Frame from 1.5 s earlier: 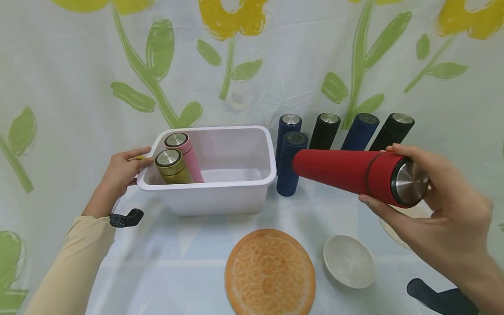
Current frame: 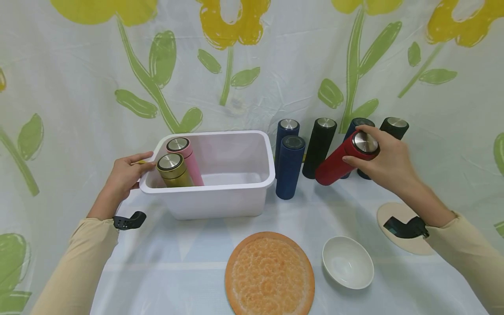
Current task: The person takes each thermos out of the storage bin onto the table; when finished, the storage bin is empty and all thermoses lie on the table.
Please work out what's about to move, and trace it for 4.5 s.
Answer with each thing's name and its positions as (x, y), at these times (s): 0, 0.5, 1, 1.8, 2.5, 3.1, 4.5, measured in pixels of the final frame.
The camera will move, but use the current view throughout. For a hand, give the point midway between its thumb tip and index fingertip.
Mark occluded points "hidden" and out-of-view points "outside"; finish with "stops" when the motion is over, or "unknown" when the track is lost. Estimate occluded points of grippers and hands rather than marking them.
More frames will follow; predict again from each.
red thermos: (345, 158) (331, 168) (329, 167) (325, 161) stops
right hand: (351, 144) (335, 150) (331, 146) (335, 133) (314, 121) (272, 120) (208, 134)

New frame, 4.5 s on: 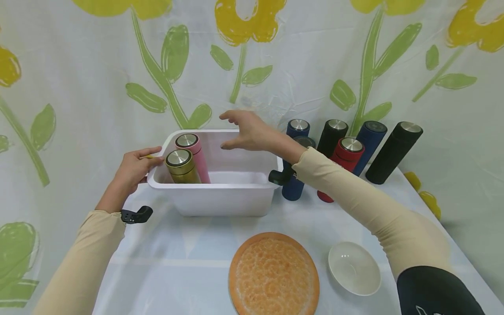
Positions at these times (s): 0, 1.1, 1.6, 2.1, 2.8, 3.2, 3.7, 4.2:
pink thermos: (198, 161) (198, 161) (197, 163) (200, 161) (211, 158) (225, 151) (241, 146) (252, 155)
right hand: (218, 132) (186, 140) (180, 146) (185, 145) (202, 142) (219, 139) (242, 140) (262, 158)

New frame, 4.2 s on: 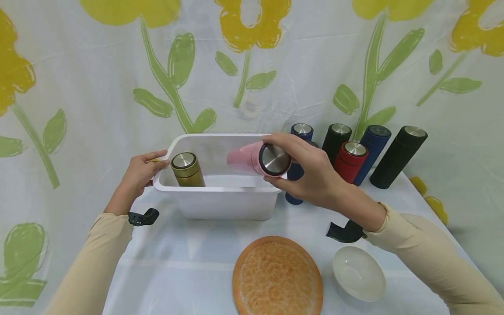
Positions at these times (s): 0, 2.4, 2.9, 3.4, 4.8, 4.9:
pink thermos: (256, 158) hidden hidden (432, 177) (391, 176) (393, 176)

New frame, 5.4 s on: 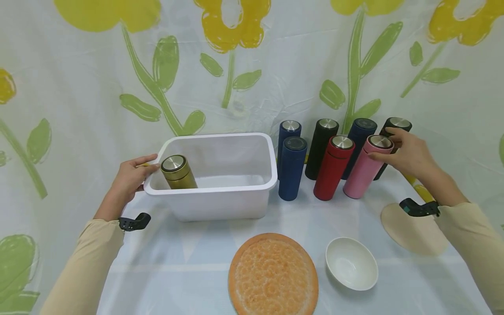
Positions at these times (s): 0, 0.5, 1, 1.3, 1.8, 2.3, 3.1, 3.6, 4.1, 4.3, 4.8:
right hand: (378, 142) (373, 133) (340, 134) (316, 135) (280, 142) (255, 148) (225, 157) (202, 163) (181, 167) (175, 166) (166, 167)

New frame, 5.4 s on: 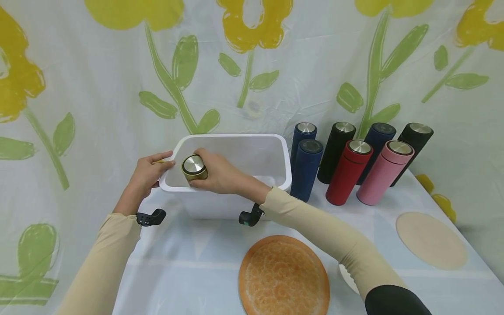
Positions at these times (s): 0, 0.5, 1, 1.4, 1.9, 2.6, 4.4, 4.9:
gold thermos: hidden (209, 169) (229, 168) (242, 162) (263, 168) (326, 182) hidden hidden

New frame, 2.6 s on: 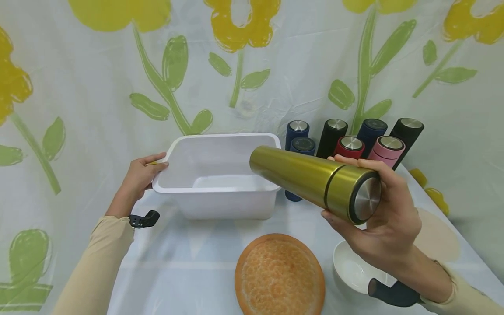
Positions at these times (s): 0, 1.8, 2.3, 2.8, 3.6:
gold thermos: (313, 179) hidden hidden (467, 172) (426, 164)

